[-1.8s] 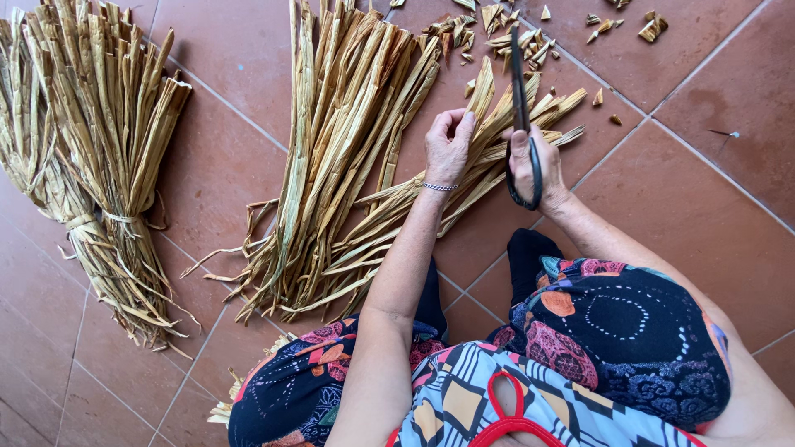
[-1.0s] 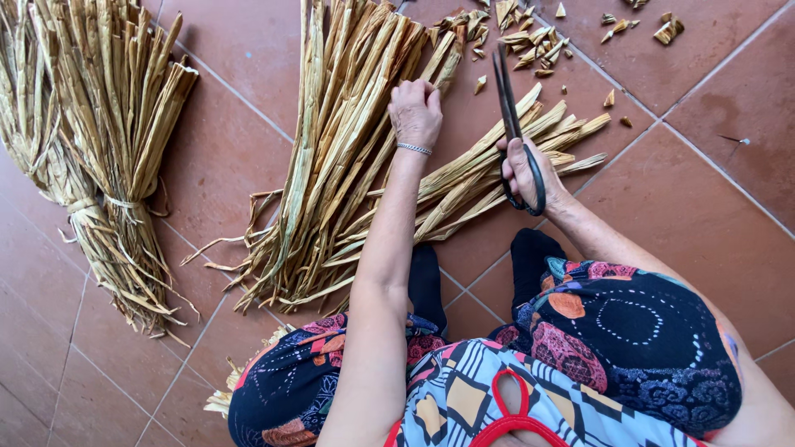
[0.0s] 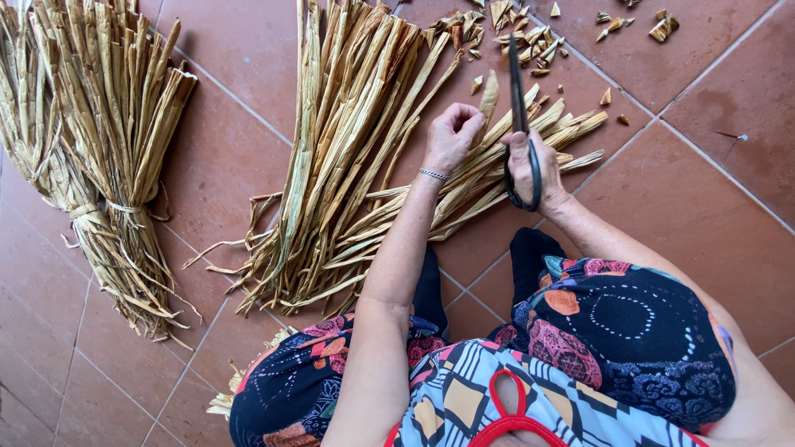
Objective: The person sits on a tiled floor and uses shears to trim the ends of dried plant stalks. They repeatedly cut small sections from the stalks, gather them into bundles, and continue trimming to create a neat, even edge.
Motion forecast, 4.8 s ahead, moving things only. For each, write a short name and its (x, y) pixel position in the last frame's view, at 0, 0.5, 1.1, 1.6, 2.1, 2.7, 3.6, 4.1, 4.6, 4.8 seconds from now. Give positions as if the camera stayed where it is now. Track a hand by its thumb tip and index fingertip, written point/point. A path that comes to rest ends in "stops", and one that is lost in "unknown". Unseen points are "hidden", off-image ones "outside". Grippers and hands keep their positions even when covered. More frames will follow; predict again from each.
large black-handled shears: (520, 129) (512, 134) (512, 135) (531, 120) (514, 125) (520, 127) (535, 115) (496, 147) (507, 138) (517, 127)
dried plant stalk: hidden (389, 158) (432, 169) (430, 144) hidden hidden hidden hidden hidden hidden
dried plant stalk: (388, 143) (388, 143) (388, 143) (388, 143) (426, 156) (436, 173) hidden hidden hidden hidden
dried plant stalk: hidden hidden hidden hidden hidden hidden hidden (411, 171) (430, 174) (426, 170)
left hand: (480, 117)/(478, 117) (440, 92)/(435, 93) (478, 111)/(479, 113) (456, 105)/(449, 101) (465, 107)/(459, 107) (484, 119)/(475, 120) (425, 123)/(417, 123) (437, 113)/(438, 112) (472, 106)/(476, 111) (477, 110)/(474, 105)
right hand: (514, 135)/(507, 139) (507, 141)/(498, 143) (506, 144)/(503, 141) (529, 128)/(512, 132) (510, 134)/(503, 135) (515, 132)/(508, 138) (538, 118)/(516, 124) (487, 155)/(488, 151) (499, 147)/(501, 143) (510, 136)/(506, 137)

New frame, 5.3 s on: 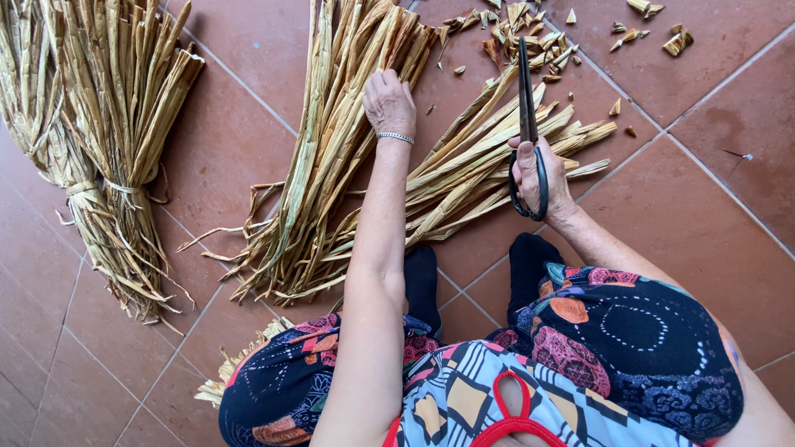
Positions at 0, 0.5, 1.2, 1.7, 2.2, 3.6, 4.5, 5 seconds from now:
dried plant stalk: (356, 149) (436, 168) (432, 174) hidden hidden hidden hidden hidden
dried plant stalk: hidden hidden hidden (357, 151) (424, 161) hidden hidden hidden
left hand: (407, 84)/(394, 79) (479, 117)/(470, 118) (484, 131)/(477, 131) (404, 97)/(398, 95) (455, 113)/(459, 113) (452, 115)/(444, 119) (480, 127)/(476, 127) (481, 133)/(475, 135)

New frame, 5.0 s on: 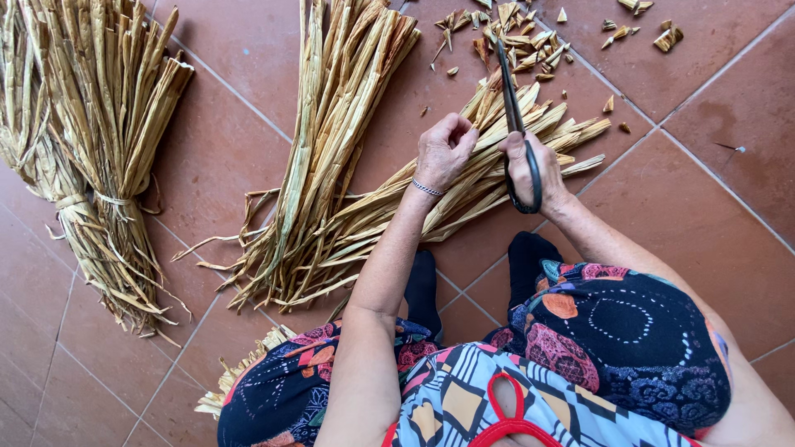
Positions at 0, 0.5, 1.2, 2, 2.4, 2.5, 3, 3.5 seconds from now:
dried plant stalk: hidden hidden hidden hidden (337, 150) (344, 151) (421, 170) (424, 170)
left hand: (474, 131)/(468, 134) (388, 82)/(374, 79) (472, 125)/(457, 123) (463, 124)/(449, 130) (381, 72)/(373, 70) (387, 73)/(385, 76) (460, 112)/(460, 113) (465, 110)/(466, 112)
right hand: (513, 136)/(507, 145) (519, 137)/(505, 142) (509, 138)/(501, 135) (522, 131)/(509, 134) (508, 142)/(498, 141) (504, 144)/(497, 141) (498, 143)/(500, 133) (499, 150)/(501, 139)

